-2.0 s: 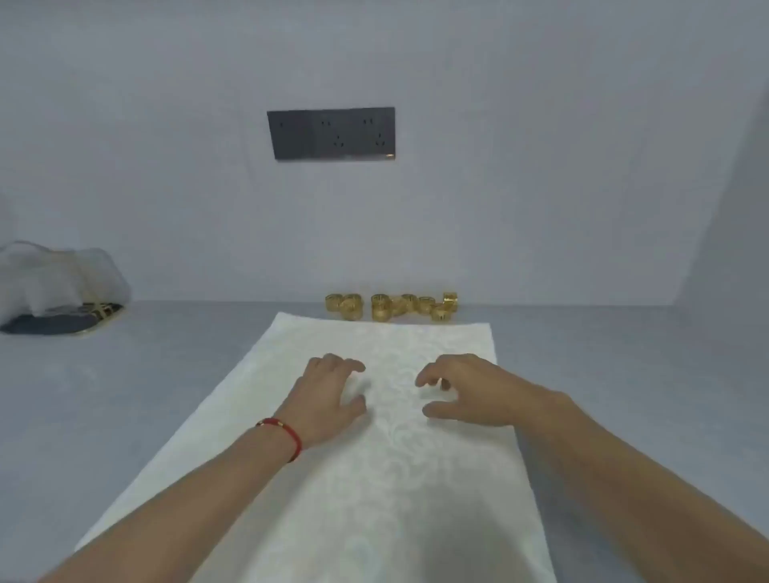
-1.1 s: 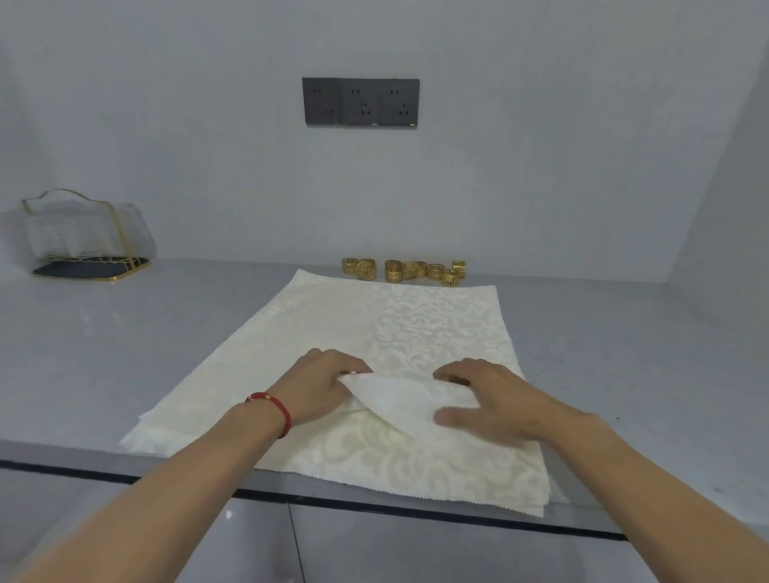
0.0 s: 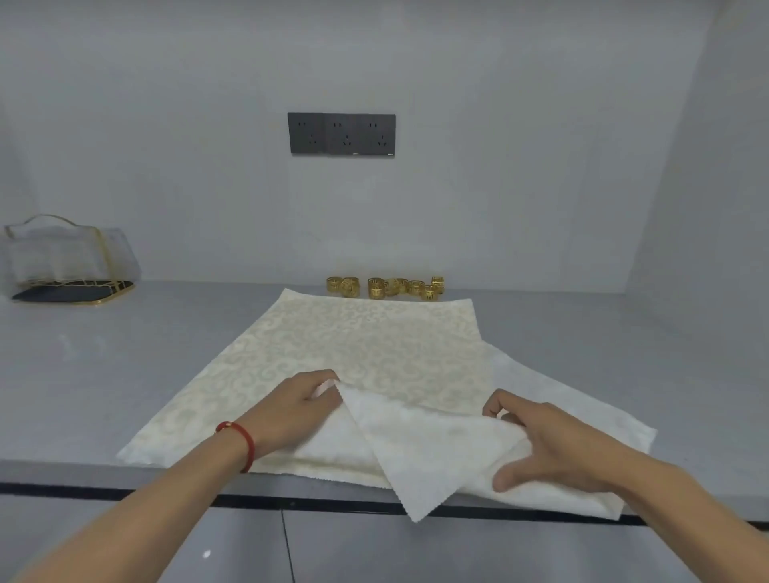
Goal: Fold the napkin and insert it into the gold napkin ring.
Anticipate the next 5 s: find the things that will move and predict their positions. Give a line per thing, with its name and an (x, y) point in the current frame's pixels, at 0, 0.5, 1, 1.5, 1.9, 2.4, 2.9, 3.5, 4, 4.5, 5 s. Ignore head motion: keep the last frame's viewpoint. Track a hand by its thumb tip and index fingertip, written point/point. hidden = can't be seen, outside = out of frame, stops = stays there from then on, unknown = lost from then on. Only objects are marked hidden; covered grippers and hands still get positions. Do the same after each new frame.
cream patterned cloth napkin: (415, 445) (402, 402) (399, 394) (400, 396) (402, 396) (402, 403) (402, 400) stops
left hand: (340, 388)/(334, 409) (355, 333)/(347, 344) (359, 326)/(350, 334) (383, 341)/(390, 325) (383, 341)/(388, 331) (402, 332)/(403, 330) (400, 317)/(406, 318) (405, 314)/(405, 311) (391, 318)/(398, 323) (402, 315)/(405, 318) (393, 319)/(398, 329)
right hand: (491, 483)/(490, 433) (461, 343)/(465, 348) (451, 319)/(467, 327) (415, 346)/(413, 331) (411, 346)/(412, 330) (425, 314)/(424, 313) (427, 312)/(417, 311) (428, 310)/(422, 304) (428, 320)/(419, 322) (420, 320)/(421, 322) (429, 319)/(422, 323)

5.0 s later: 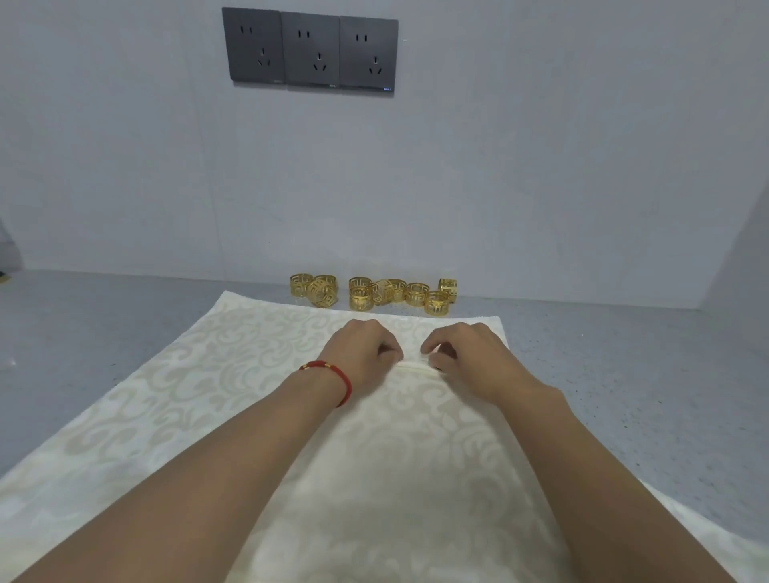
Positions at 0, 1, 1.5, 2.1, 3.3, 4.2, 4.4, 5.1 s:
cream patterned cloth napkin: (402, 469) (409, 471) (412, 478) (409, 482) (417, 493) (418, 519) (419, 509) (415, 526)
left hand: (383, 354)/(391, 372) (376, 363)/(384, 370) (364, 368)/(382, 381) (358, 392)/(366, 406) (334, 410)/(356, 414) (322, 456)/(344, 460) (333, 459)/(343, 451) (315, 490)/(330, 483)
right hand: (441, 357)/(429, 362) (446, 382)/(444, 385) (465, 393)/(446, 391) (474, 403)/(453, 389) (504, 427)/(485, 415) (532, 482)/(512, 482) (512, 482)/(506, 474) (518, 495)/(503, 481)

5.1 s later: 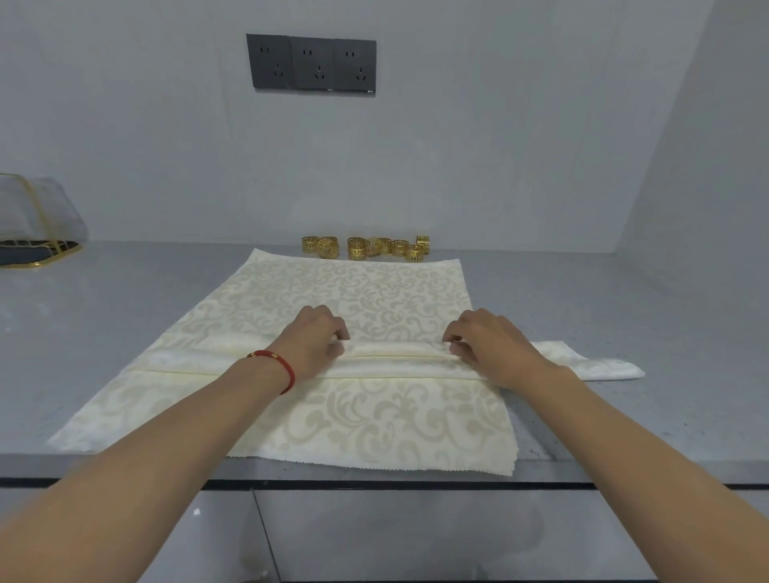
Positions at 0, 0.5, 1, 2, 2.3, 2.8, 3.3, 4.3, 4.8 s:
cream patterned cloth napkin: (396, 361) (396, 366) (399, 369) (393, 374) (383, 370) (368, 374) (368, 387) (416, 373) (418, 381)
left hand: (338, 342)/(346, 341) (339, 355)/(348, 350) (351, 360)/(336, 380) (349, 357)/(361, 335) (339, 359)/(344, 384) (356, 367)/(351, 361) (356, 369)/(380, 377) (383, 360)/(360, 365) (383, 360)/(361, 367)
right hand: (455, 340)/(448, 338) (456, 346)/(447, 349) (484, 369)/(470, 373) (463, 341)/(495, 320) (412, 326)/(418, 303) (374, 365)/(371, 331) (375, 368)/(367, 339) (436, 361)/(448, 348) (433, 363)/(429, 367)

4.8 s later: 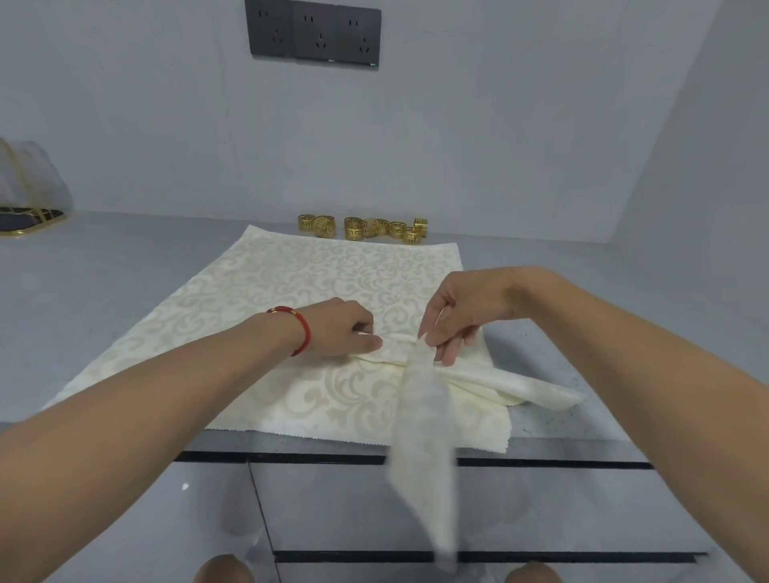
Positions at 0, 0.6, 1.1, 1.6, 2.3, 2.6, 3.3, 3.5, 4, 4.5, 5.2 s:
cream patterned cloth napkin: (415, 361) (392, 348) (390, 342) (393, 333) (396, 329) (399, 328) (368, 276) (366, 275) (367, 271) (386, 263) (388, 268)
gold napkin ring: (411, 236) (411, 236) (411, 236) (411, 236) (411, 236) (411, 236) (411, 236) (407, 232) (434, 224) (459, 259) (423, 273)
left hand: (381, 339)/(358, 345) (384, 331)/(364, 343) (386, 339)/(362, 332) (386, 335)/(381, 329) (393, 331)/(385, 321) (393, 334)/(392, 316) (331, 283)/(324, 274) (327, 278)/(325, 267) (329, 284)/(320, 273) (333, 272)/(327, 267) (334, 275)/(330, 268)
right hand: (430, 343)/(426, 347) (403, 336)/(419, 336) (401, 351)/(389, 324) (401, 335)/(385, 311) (402, 321)/(390, 318) (400, 324)/(392, 318) (419, 242)/(413, 249) (414, 238)/(413, 231) (436, 222)/(438, 229) (460, 261)/(470, 254) (424, 289)/(426, 260)

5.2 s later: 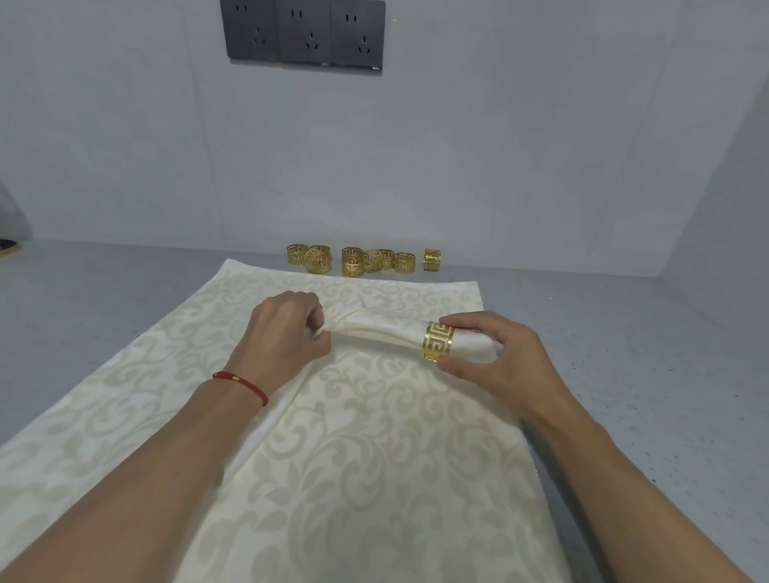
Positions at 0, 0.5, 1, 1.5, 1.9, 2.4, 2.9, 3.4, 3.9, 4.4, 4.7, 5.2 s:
cream patterned cloth napkin: (390, 332) (377, 345) (383, 325) (403, 329) (409, 338) (400, 353) (402, 339) (405, 343) (401, 336) (419, 354) (491, 345) (616, 344)
gold napkin ring: (437, 341) (404, 341) (408, 323) (431, 334) (434, 339) (418, 348) (405, 331) (398, 341) (391, 333) (430, 350) (503, 340) (634, 337)
left hand: (320, 337)/(312, 331) (346, 357)/(345, 350) (348, 346)/(347, 341) (364, 329)/(369, 343) (369, 330)/(373, 347) (428, 376)/(425, 304) (407, 330)/(411, 317) (403, 359)/(400, 316) (386, 336)/(391, 316) (396, 359)/(393, 354) (483, 345)/(455, 348) (544, 318)/(539, 328)
right hand: (439, 363)/(442, 323) (406, 356)/(411, 322) (423, 321)/(421, 321) (424, 332)/(429, 347) (424, 334)/(428, 335) (411, 347)/(415, 345) (421, 327)/(422, 325) (429, 330)/(429, 331) (463, 374)/(472, 342) (443, 327)/(450, 342) (513, 318)/(521, 325) (627, 347)/(634, 333)

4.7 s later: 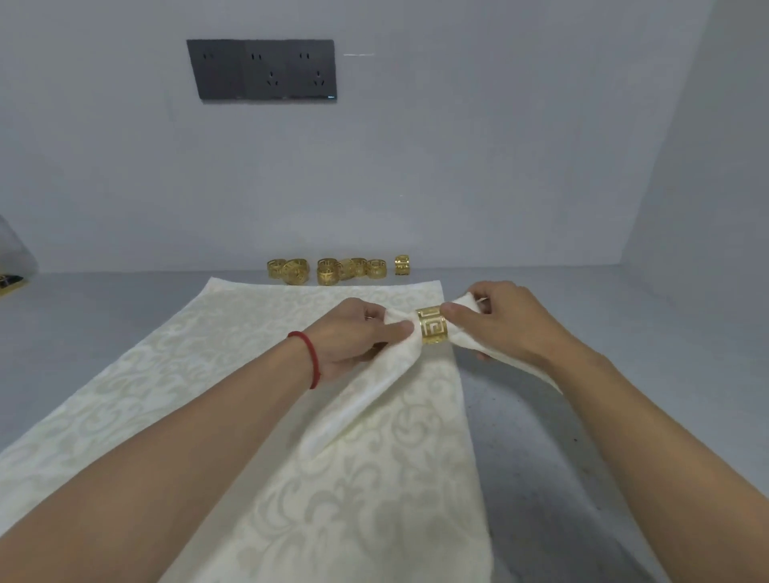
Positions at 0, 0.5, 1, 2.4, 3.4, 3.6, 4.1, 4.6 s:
cream patterned cloth napkin: (421, 329) (550, 325) (572, 282) (580, 265) stops
gold napkin ring: (431, 325) (563, 318) (579, 277) (572, 261) stops
cream patterned cloth napkin: (348, 451) (348, 451) (348, 451) (348, 451) (275, 385) (286, 387) (293, 535) (311, 435)
left hand: (419, 331)/(401, 337) (489, 306)/(489, 317) (465, 314)/(467, 317) (416, 330)/(429, 313) (244, 432)/(272, 423) (274, 437)/(271, 437) (217, 520)/(178, 547) (274, 353)/(251, 373)
right hand: (444, 306)/(458, 312) (566, 327)/(571, 313) (583, 279)/(584, 276) (434, 376)/(436, 355) (422, 399)/(397, 389) (463, 383)/(432, 394) (480, 547)/(531, 571) (393, 364)/(406, 380)

